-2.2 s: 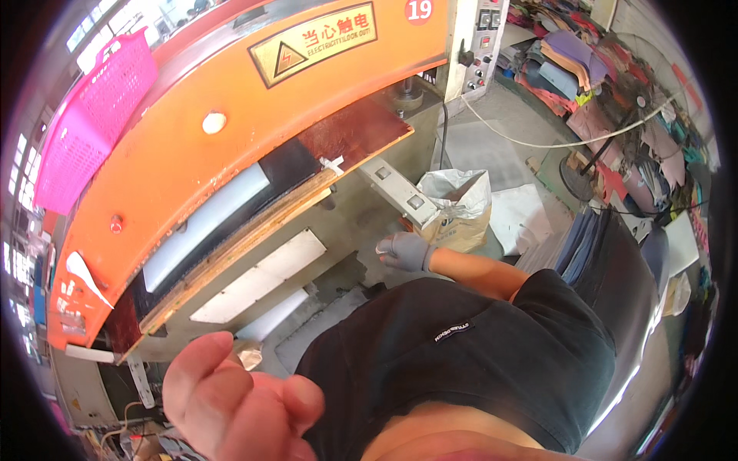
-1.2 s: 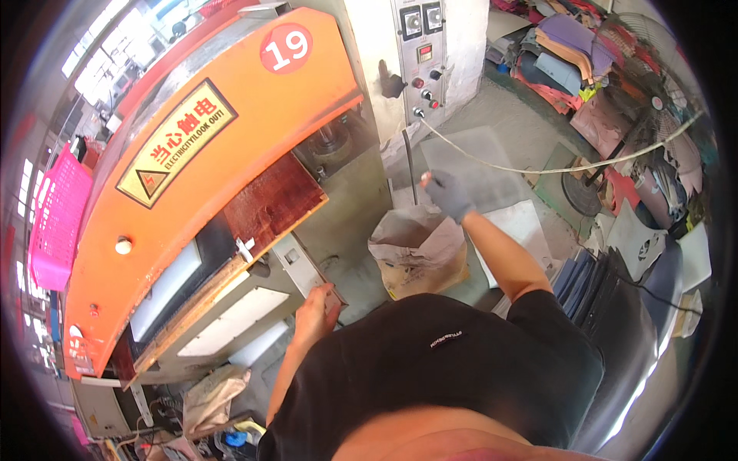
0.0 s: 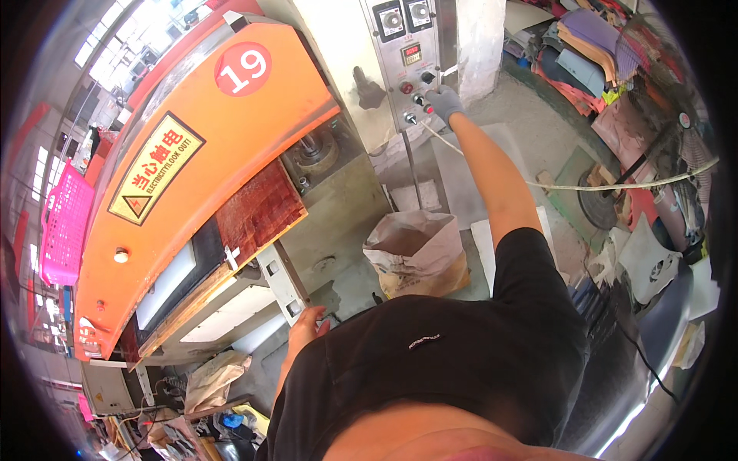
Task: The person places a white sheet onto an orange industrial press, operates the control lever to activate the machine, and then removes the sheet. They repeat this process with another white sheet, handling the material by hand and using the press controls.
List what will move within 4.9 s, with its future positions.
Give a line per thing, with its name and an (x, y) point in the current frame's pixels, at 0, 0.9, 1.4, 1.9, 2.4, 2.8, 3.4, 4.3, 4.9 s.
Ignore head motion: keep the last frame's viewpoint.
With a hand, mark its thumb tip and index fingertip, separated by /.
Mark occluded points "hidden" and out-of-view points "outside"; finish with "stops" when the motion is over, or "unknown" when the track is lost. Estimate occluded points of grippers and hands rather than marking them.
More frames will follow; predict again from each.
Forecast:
right hand: (427, 93)/(430, 98) (402, 111)/(411, 101) (420, 99)/(427, 109) (432, 102)/(433, 100) (434, 93)/(433, 104) (433, 96)/(432, 103) (454, 155)/(448, 159) (360, 83)/(368, 92) (368, 72)/(378, 79)

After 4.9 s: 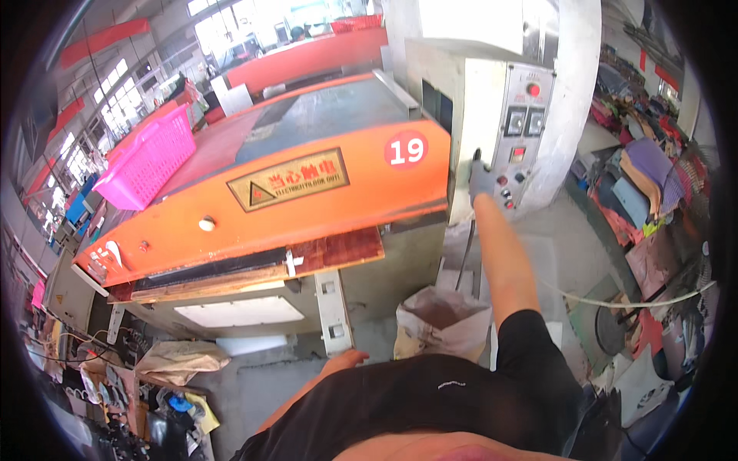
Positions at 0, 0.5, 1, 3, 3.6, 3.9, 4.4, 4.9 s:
left hand: (365, 371)/(366, 357) (450, 223)/(445, 218) (471, 162)/(484, 179) (460, 164)/(472, 182) (468, 173)/(478, 193) (467, 173)/(479, 189) (458, 177)/(478, 179) (461, 173)/(483, 175)
right hand: (477, 157)/(480, 165) (471, 164)/(477, 168) (472, 168)/(478, 171) (470, 171)/(473, 187) (460, 165)/(463, 174) (461, 158)/(462, 165) (498, 193)/(491, 171) (465, 184)/(471, 171)

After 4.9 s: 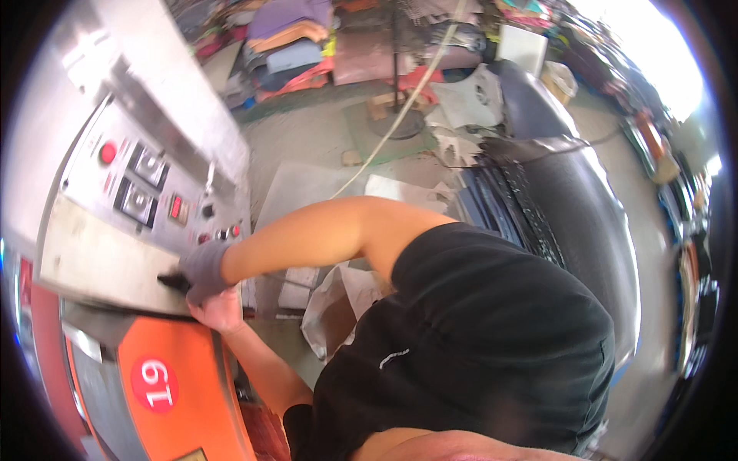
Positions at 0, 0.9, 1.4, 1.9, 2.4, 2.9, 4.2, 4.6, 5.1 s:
black star-shaped adjustment knob: (184, 282) (193, 284) (193, 284) (193, 284) (193, 284) (193, 284) (195, 266) (185, 257) (190, 278)
left hand: (184, 301)/(191, 269) (265, 264)/(271, 259) (257, 309)/(241, 305) (318, 333)/(307, 327) (352, 376)/(334, 368) (362, 389)/(343, 380) (367, 379)/(355, 374) (368, 387)/(356, 385) (377, 395)/(361, 392)
right hand: (198, 296)/(183, 276) (240, 316)/(238, 303) (249, 302)/(242, 298) (270, 352)/(263, 344) (250, 349)/(241, 336) (319, 334)/(317, 328) (185, 246)/(190, 246) (186, 266)/(176, 239) (204, 282)/(183, 282)

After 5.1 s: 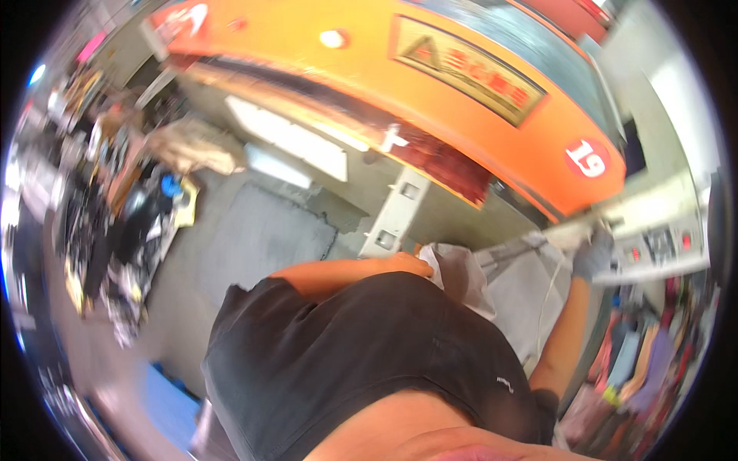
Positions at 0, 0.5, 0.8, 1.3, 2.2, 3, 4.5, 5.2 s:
left hand: (418, 288)/(427, 276) (420, 288)/(429, 277) (420, 287)/(428, 277) (423, 285)/(432, 277) (459, 293)/(469, 286) (537, 256)/(539, 256) (590, 204)/(579, 227) (599, 209)/(580, 224)
right hand: (588, 236)/(598, 221) (587, 241)/(606, 240) (588, 235)/(590, 242) (592, 232)/(605, 236) (561, 237)/(560, 241) (589, 235)/(602, 240) (599, 221)/(591, 231) (603, 229)/(593, 226)

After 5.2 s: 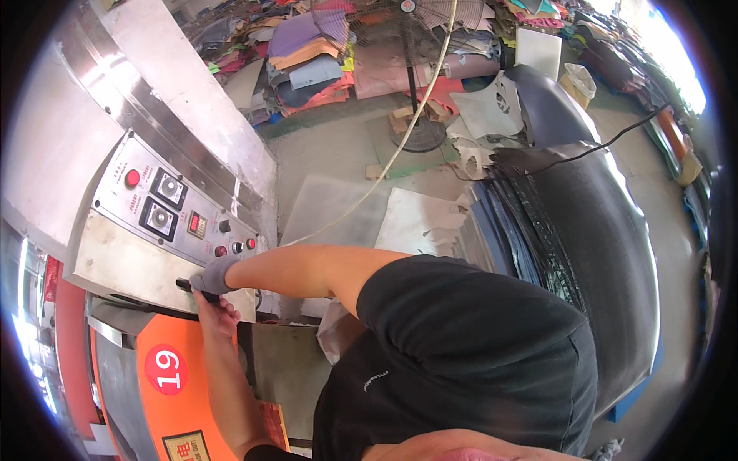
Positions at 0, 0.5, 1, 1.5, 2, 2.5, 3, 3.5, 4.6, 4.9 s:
left hand: (191, 285)/(216, 297) (195, 295)/(223, 295) (200, 283)/(228, 290) (199, 295)/(227, 293) (197, 280)/(225, 295) (207, 299)/(234, 298) (340, 362)/(332, 364) (410, 392)/(398, 381) (601, 359)/(612, 341) (597, 350)/(606, 333)
right hand: (200, 286)/(208, 287) (193, 290)/(219, 286) (211, 274)/(217, 272) (195, 274)/(216, 278) (203, 277)/(221, 284) (213, 288)/(227, 288) (499, 219)/(502, 218) (572, 319)/(584, 299) (555, 429)/(556, 425) (576, 459)/(572, 457)

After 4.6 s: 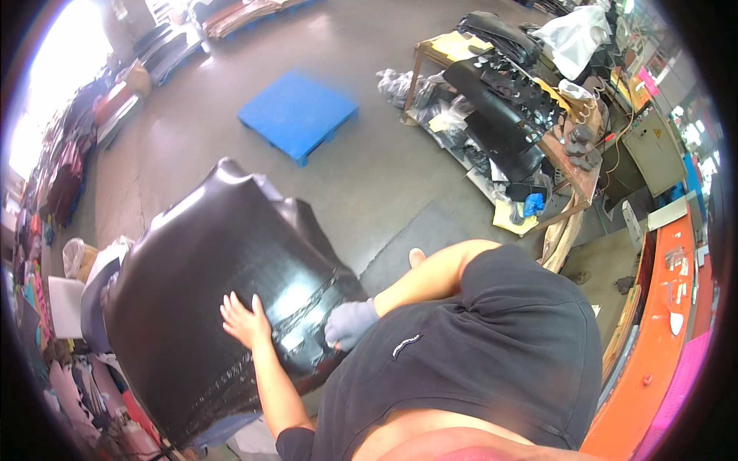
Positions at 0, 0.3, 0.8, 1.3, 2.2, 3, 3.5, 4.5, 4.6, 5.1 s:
left hand: (252, 301)/(228, 296) (246, 311)/(226, 307) (248, 266)/(226, 278) (262, 281)/(240, 291) (200, 255)/(199, 268) (84, 230)/(84, 237) (66, 250)/(68, 257) (61, 273)/(64, 279) (61, 275)/(64, 282) (55, 304)/(64, 310)
right hand: (341, 349)/(338, 344) (383, 243)/(383, 244) (395, 170)/(396, 174) (294, 129)/(297, 132) (137, 145)/(142, 146) (110, 168)/(111, 167) (61, 227)/(63, 228) (54, 288)/(55, 290) (54, 287)/(55, 289) (56, 268)/(55, 270)

